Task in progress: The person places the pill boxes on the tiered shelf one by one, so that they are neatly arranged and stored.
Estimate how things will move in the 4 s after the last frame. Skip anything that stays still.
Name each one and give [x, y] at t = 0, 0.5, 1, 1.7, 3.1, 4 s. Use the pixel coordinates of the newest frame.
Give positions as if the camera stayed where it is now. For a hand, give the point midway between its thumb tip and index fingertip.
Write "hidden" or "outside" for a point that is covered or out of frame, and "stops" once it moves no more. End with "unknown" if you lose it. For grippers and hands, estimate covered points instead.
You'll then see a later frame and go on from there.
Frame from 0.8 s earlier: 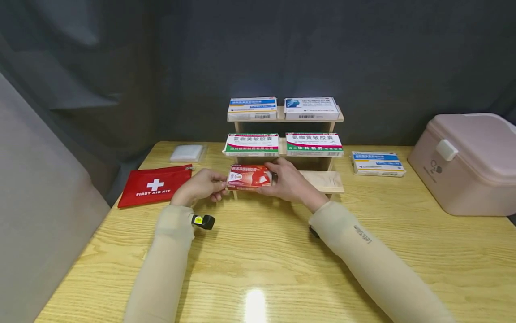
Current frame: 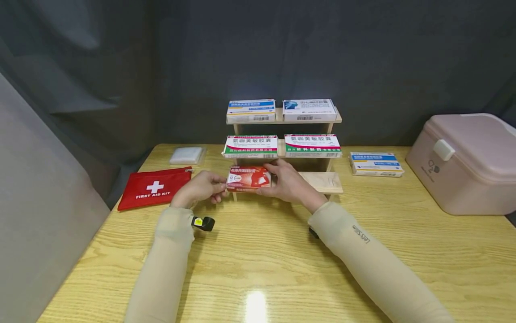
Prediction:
blue, white and yellow medicine box: [377, 164] [377, 164] [377, 164] [377, 164] [375, 164] [380, 184]
right hand: [268, 177] [268, 177] [278, 180] [372, 175] [387, 165] [396, 185]

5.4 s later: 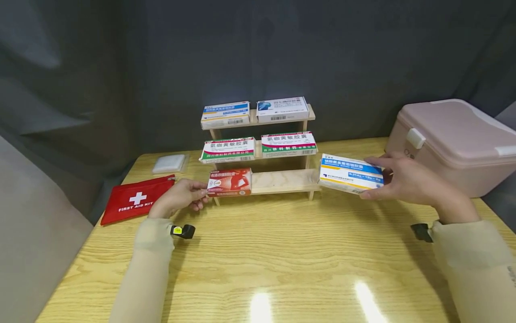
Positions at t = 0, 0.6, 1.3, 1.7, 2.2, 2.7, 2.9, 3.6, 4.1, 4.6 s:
blue, white and yellow medicine box: [352, 174] [317, 189] [295, 179] stops
right hand: [367, 178] [334, 189] [315, 178] stops

